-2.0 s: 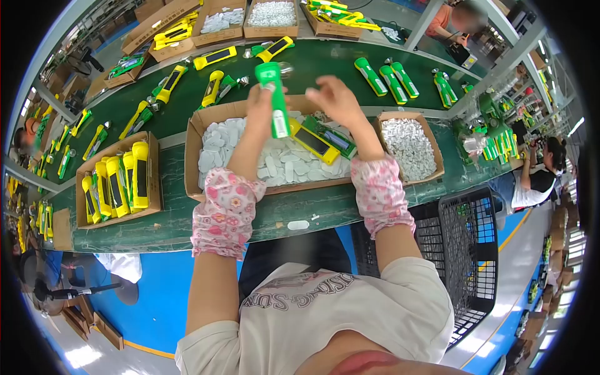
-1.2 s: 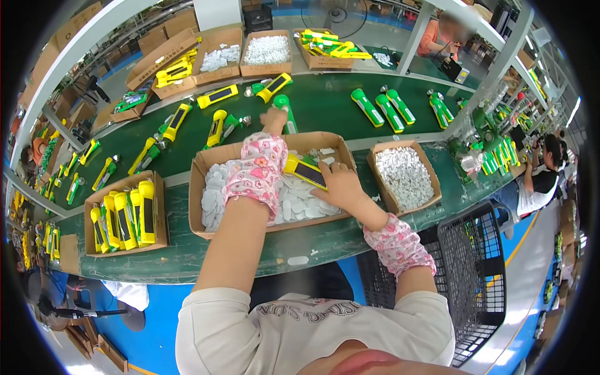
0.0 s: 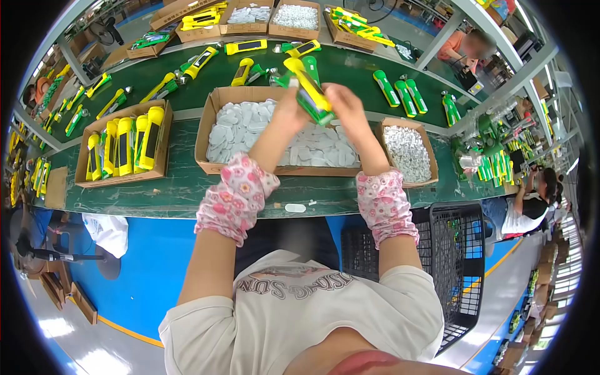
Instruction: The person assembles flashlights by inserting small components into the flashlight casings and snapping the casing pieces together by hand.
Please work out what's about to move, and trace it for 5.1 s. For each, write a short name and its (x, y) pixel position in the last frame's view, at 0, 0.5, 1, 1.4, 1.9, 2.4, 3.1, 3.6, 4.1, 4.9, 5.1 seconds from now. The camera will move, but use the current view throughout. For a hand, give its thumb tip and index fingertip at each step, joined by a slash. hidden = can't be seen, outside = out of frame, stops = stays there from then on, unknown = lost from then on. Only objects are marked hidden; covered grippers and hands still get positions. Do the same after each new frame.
green and yellow flashlight: (307, 90) (283, 83) (300, 78) (305, 77) (302, 77) (286, 79) (279, 81) (274, 80) (289, 87) (274, 85) (277, 88)
left hand: (291, 78)/(308, 79) (272, 71)/(282, 70) (277, 67)/(302, 63) (292, 69)/(307, 67) (290, 70)/(301, 69) (270, 72)/(284, 70) (269, 76)/(277, 75) (273, 74)/(280, 72) (281, 73)/(295, 75) (258, 75)/(270, 73) (264, 77)/(273, 74)
right hand: (328, 94)/(332, 85) (300, 127)/(304, 123) (315, 77)/(312, 70) (308, 66)/(308, 60) (309, 71)/(316, 58) (306, 85)/(303, 78) (300, 87)/(295, 81) (288, 100)/(284, 76) (305, 106)/(300, 86) (392, 160)/(392, 153) (397, 160)/(400, 155)

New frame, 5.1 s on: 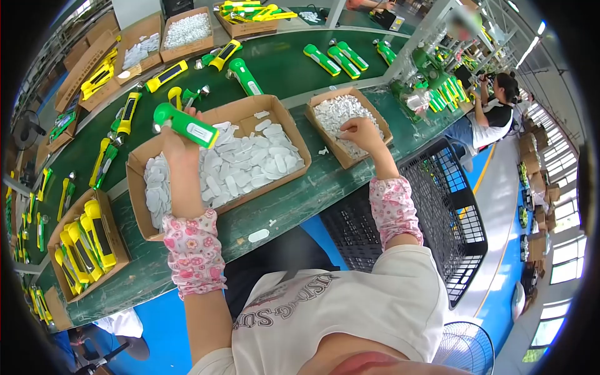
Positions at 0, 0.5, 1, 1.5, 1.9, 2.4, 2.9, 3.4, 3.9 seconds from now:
green and yellow flashlight: (187, 126) (207, 124) (197, 120) (201, 123) (202, 81) (248, 64) (247, 69) (245, 78) (245, 78)
green and yellow flashlight: (179, 97) (179, 97) (179, 97) (179, 97) (179, 97) (187, 89) (179, 96) (184, 122) (193, 109)
left hand: (170, 119)/(178, 110) (215, 115)/(214, 102) (214, 116)/(207, 102) (220, 117)/(210, 104) (205, 71)/(207, 72) (195, 101)/(179, 96) (167, 88)/(179, 102) (181, 117)/(192, 118) (183, 107)/(198, 102)
right hand: (343, 136)/(344, 129) (244, 97)/(246, 95) (216, 108)/(214, 103) (218, 108)/(226, 88) (219, 100)/(219, 75) (247, 65)/(252, 52) (208, 75)/(208, 63) (261, 120)/(262, 118) (259, 128)/(258, 123)

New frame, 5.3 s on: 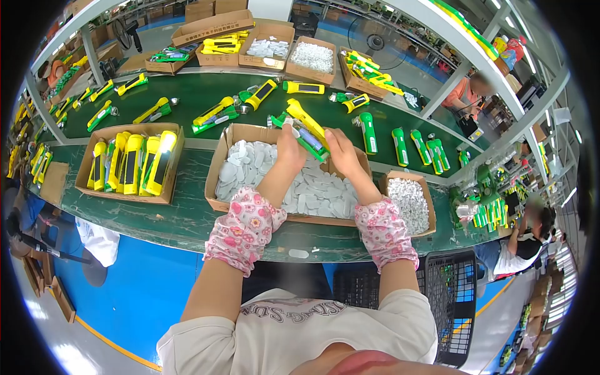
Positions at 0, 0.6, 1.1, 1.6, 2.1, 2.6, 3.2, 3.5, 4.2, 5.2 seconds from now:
green and yellow flashlight: (306, 129) (305, 128) (303, 131) (300, 129) (320, 135) (312, 136) (335, 147) (344, 148) (334, 145) (315, 114)
left hand: (288, 120)/(299, 114) (293, 121)/(299, 119) (297, 123)/(297, 121) (301, 120)/(298, 119) (316, 123)/(326, 128) (308, 124)/(315, 129) (326, 134)/(334, 139) (338, 140)/(345, 143) (330, 146)/(327, 138) (327, 102)/(321, 104)
right hand: (328, 134)/(323, 130) (328, 139)/(321, 132) (321, 142)/(317, 133) (311, 151)/(313, 129) (337, 158)/(335, 137) (395, 210)/(394, 203) (408, 194)/(409, 193) (373, 150)/(373, 145) (336, 141)/(347, 137) (375, 108)/(373, 94)

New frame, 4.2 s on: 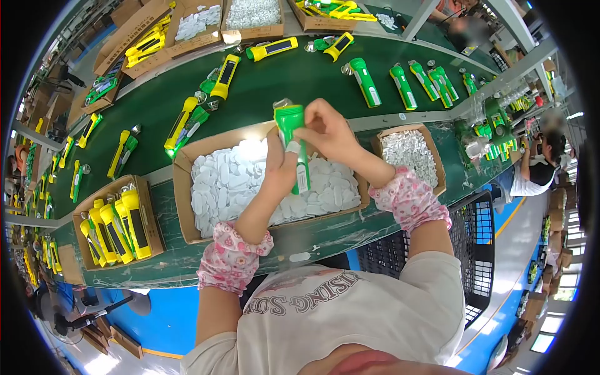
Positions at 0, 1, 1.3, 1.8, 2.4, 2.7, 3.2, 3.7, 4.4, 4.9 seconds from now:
green and yellow flashlight: (294, 146) (266, 91) (268, 96) stops
green and yellow flashlight: (338, 46) (322, 47) (313, 109) (301, 135) (277, 124) (265, 125) (288, 130) (304, 134) (295, 124) (283, 120)
left hand: (292, 142)/(287, 128) (277, 69)/(272, 71) (252, 83)/(261, 80) (243, 105)/(229, 93) (257, 116)/(284, 111) (240, 117)/(277, 109) (265, 116)/(303, 115) (287, 119)/(308, 116) (277, 124)/(290, 109) (260, 117)/(274, 110)
right hand: (296, 137)/(309, 127) (342, 54)/(335, 38) (340, 117)/(332, 89) (328, 136)/(318, 111) (291, 149)/(299, 118) (339, 152)/(335, 148) (337, 142)/(332, 131) (325, 148)/(323, 123) (308, 142)/(314, 107) (305, 132)/(299, 117)

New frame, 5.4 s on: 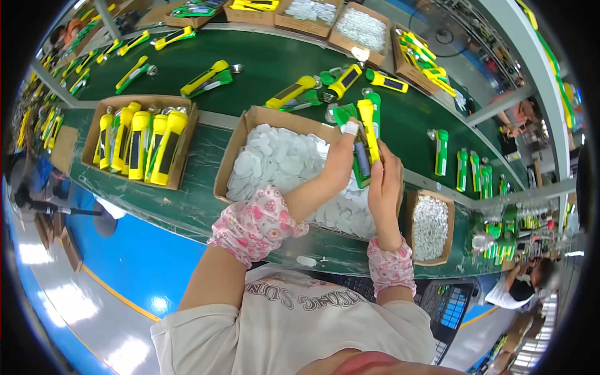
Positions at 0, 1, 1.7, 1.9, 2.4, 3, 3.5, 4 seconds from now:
green and yellow flashlight: (364, 141) (351, 133) (352, 141) (351, 138) (370, 159) (375, 157) (372, 161) (371, 168)
left hand: (352, 123)/(356, 126) (360, 126)/(358, 122) (364, 128)/(363, 138) (355, 119)/(363, 134) (372, 146)/(382, 149) (377, 154)/(380, 136) (375, 160)/(377, 139) (382, 159)/(384, 153)
right hand: (377, 163)/(380, 144) (360, 170)/(364, 145) (425, 225)/(426, 217) (422, 226)/(424, 222) (418, 172)/(417, 167) (390, 156)/(393, 149) (385, 153)/(403, 133) (384, 164)/(399, 144)

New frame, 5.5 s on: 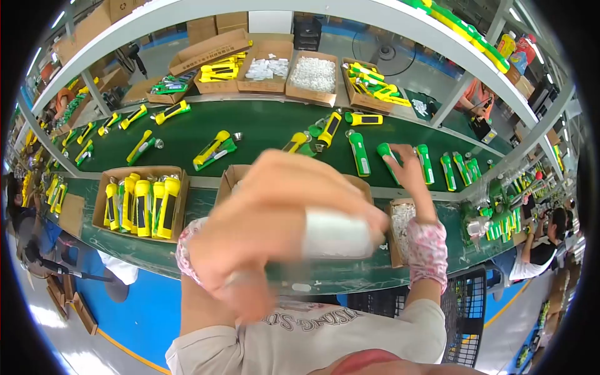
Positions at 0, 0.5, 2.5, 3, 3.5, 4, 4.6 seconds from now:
cardboard box of yellow flashlights: (141, 203) (141, 203) (141, 203) (141, 203) (137, 206) (100, 202) (87, 191)
large cardboard box of white oval pieces: (293, 206) (293, 206) (293, 206) (293, 206) (293, 206) (290, 214) (279, 223)

